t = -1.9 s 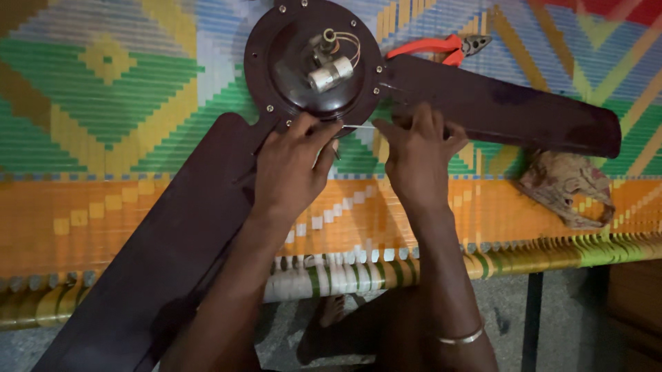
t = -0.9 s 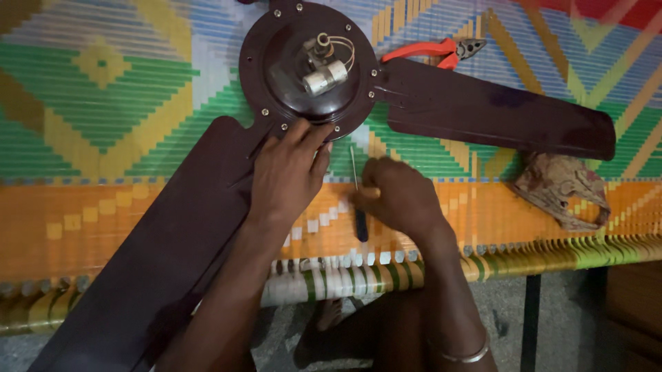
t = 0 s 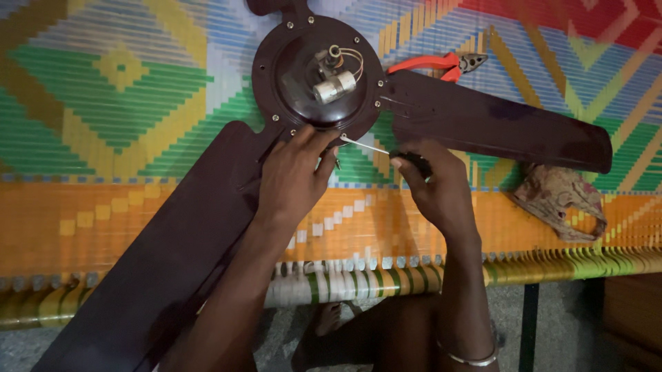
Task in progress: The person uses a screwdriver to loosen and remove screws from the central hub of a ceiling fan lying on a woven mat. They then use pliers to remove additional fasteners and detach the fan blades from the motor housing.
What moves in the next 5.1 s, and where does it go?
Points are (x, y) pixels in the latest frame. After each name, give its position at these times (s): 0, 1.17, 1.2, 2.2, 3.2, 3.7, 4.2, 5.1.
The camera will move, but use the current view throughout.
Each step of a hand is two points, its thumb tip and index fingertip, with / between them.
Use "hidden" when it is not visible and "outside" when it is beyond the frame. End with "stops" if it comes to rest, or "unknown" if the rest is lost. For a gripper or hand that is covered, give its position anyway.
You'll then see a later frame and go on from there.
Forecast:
black-handled screwdriver: (391, 154) (393, 145) (394, 146) (334, 109) (382, 128) (385, 131) (393, 132) (443, 112)
left hand: (335, 152)/(335, 131) (334, 153)/(338, 135) (334, 153)/(339, 135) (338, 154)/(338, 133) (337, 153)/(339, 126) (337, 153)/(336, 130) (342, 149)/(338, 133) (349, 136)/(335, 128)
right hand: (394, 161)/(402, 153) (400, 149)/(401, 139) (400, 147)/(402, 137) (351, 134)/(341, 116) (382, 126)/(408, 113) (392, 124)/(412, 116) (403, 124)/(423, 120) (473, 103)/(475, 115)

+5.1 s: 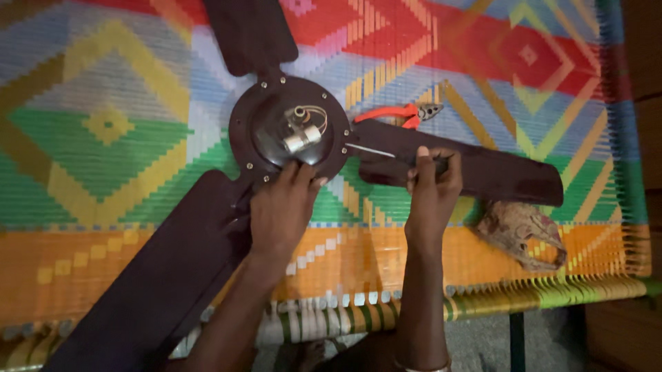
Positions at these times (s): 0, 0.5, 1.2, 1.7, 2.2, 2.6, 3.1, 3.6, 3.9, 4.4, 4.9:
black-handled screwdriver: (400, 157) (400, 157) (399, 155) (402, 156) (398, 157) (398, 156) (400, 156) (400, 151) (399, 120) (360, 121) (354, 113)
small metal screw: hidden hidden hidden hidden hidden (310, 175) (341, 201) (331, 207) (324, 211) stops
left hand: (320, 181)/(307, 173) (320, 179)/(304, 167) (323, 185)/(308, 173) (320, 185)/(310, 172) (317, 182)/(311, 174) (315, 172)/(303, 171) (339, 204)/(338, 197) (333, 195)/(326, 192) (253, 137)/(240, 146) (269, 144)/(241, 124) (276, 147)/(242, 125)
right hand: (424, 149)/(427, 159) (420, 148)/(426, 150) (418, 148)/(419, 152) (421, 149)/(420, 155) (416, 149)/(415, 153) (417, 149)/(416, 155) (419, 148)/(418, 153) (419, 144)/(419, 150) (396, 144)/(406, 140) (364, 136)/(369, 117) (360, 127)/(363, 108)

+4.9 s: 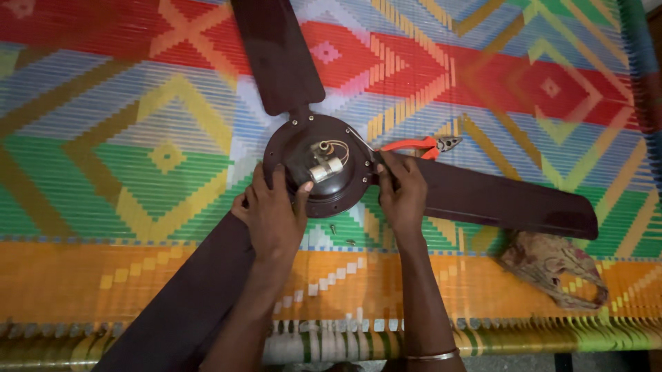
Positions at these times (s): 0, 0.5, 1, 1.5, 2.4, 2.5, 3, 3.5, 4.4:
black-handled screwdriver: (375, 154) (377, 152) (385, 156) (397, 164) (405, 167) (400, 162) (406, 157) (403, 139) (374, 121)
small metal screw: (348, 131) (348, 131) (348, 131) (348, 131) (348, 131) (348, 131) (355, 160) (351, 157) (349, 154)
left hand: (308, 185)/(279, 168) (309, 185)/(281, 168) (327, 204)/(281, 164) (311, 194)/(289, 160) (300, 192)/(287, 157) (304, 193)/(288, 158) (311, 195)/(288, 160) (336, 209)/(287, 160) (338, 210)/(288, 157)
right hand: (381, 166)/(384, 150) (387, 163)/(387, 147) (394, 166)/(397, 155) (406, 172)/(410, 165) (413, 178)/(410, 168) (414, 171)/(406, 162) (424, 168)/(408, 154) (419, 140)/(406, 137) (391, 116)/(376, 111)

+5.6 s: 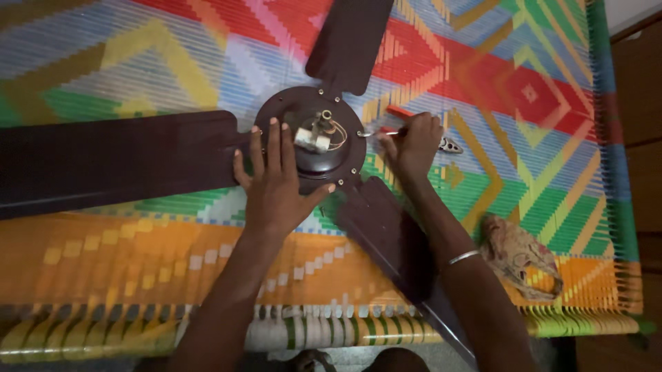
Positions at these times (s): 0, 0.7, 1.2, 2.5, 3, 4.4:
black-handled screwdriver: (398, 132) (389, 133) (389, 120) (391, 130) (394, 130) (389, 94)
right hand: (372, 135)/(406, 126) (373, 135)/(396, 133) (375, 130)/(394, 120) (365, 132)/(384, 136) (365, 135)/(387, 138) (368, 123)/(370, 119)

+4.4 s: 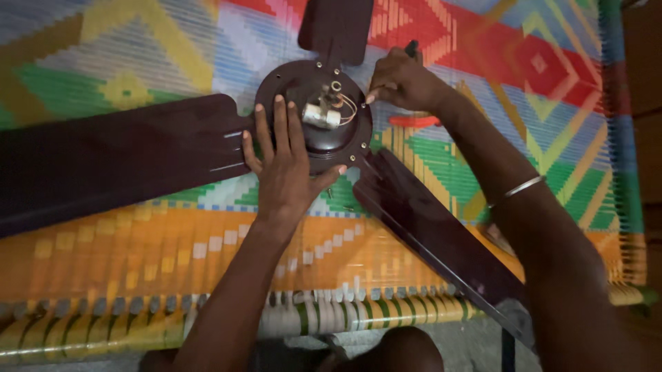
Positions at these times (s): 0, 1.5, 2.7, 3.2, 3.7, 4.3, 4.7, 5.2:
dark brown ceiling fan: (313, 117) (315, 113) (318, 87) (321, 118) (325, 134) (313, 129) (289, 129) (318, 142)
black-handled screwdriver: (393, 70) (428, 142) hidden outside (436, 199) (496, 247) (538, 255) (426, 233)
orange-handled pliers: (417, 117) (417, 117) (417, 117) (434, 147) (449, 173) (479, 216) (525, 237) (522, 230)
small metal screw: (364, 104) (322, 165) stops
left hand: (346, 175)/(288, 107) (346, 174)/(286, 108) (312, 256)/(270, 238) (197, 261)/(184, 232) (150, 270)/(156, 245) (130, 252)/(131, 229) (80, 252)/(75, 234) (195, 239)/(182, 222)
right hand: (371, 102)/(373, 98) (408, 144)/(423, 142) outside outside (420, 205)/(433, 175) (492, 253)/(489, 230) (525, 256)/(530, 240) (434, 245)/(426, 215)

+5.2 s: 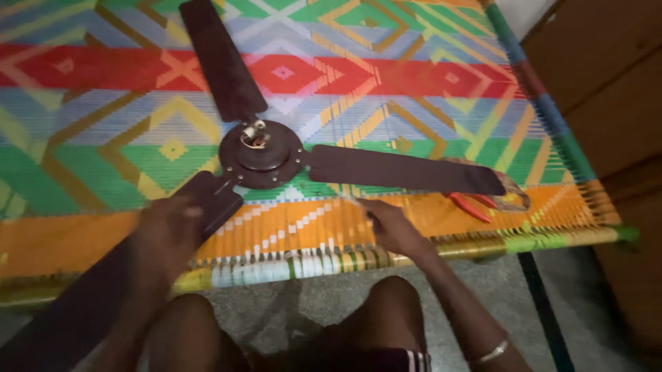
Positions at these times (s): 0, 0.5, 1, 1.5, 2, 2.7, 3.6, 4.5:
dark brown ceiling fan: (261, 153) (259, 146) (255, 139) stops
black-handled screwdriver: (368, 214) (289, 189) (299, 181) (295, 189) (293, 193) (295, 188) (307, 187) (299, 181)
left hand: (186, 218)/(179, 210) (250, 185)/(260, 187) (254, 175)/(259, 178) (259, 177)/(260, 177) (260, 178)/(261, 181) (261, 177)/(260, 179) (264, 179)/(265, 178) (262, 179)/(268, 179)
right hand: (377, 223)/(365, 200) (290, 197)/(289, 181) (297, 185)/(298, 179) (294, 192)/(290, 179) (292, 192)/(290, 188) (297, 192)/(294, 189) (315, 193)/(303, 185) (304, 186)/(287, 171)

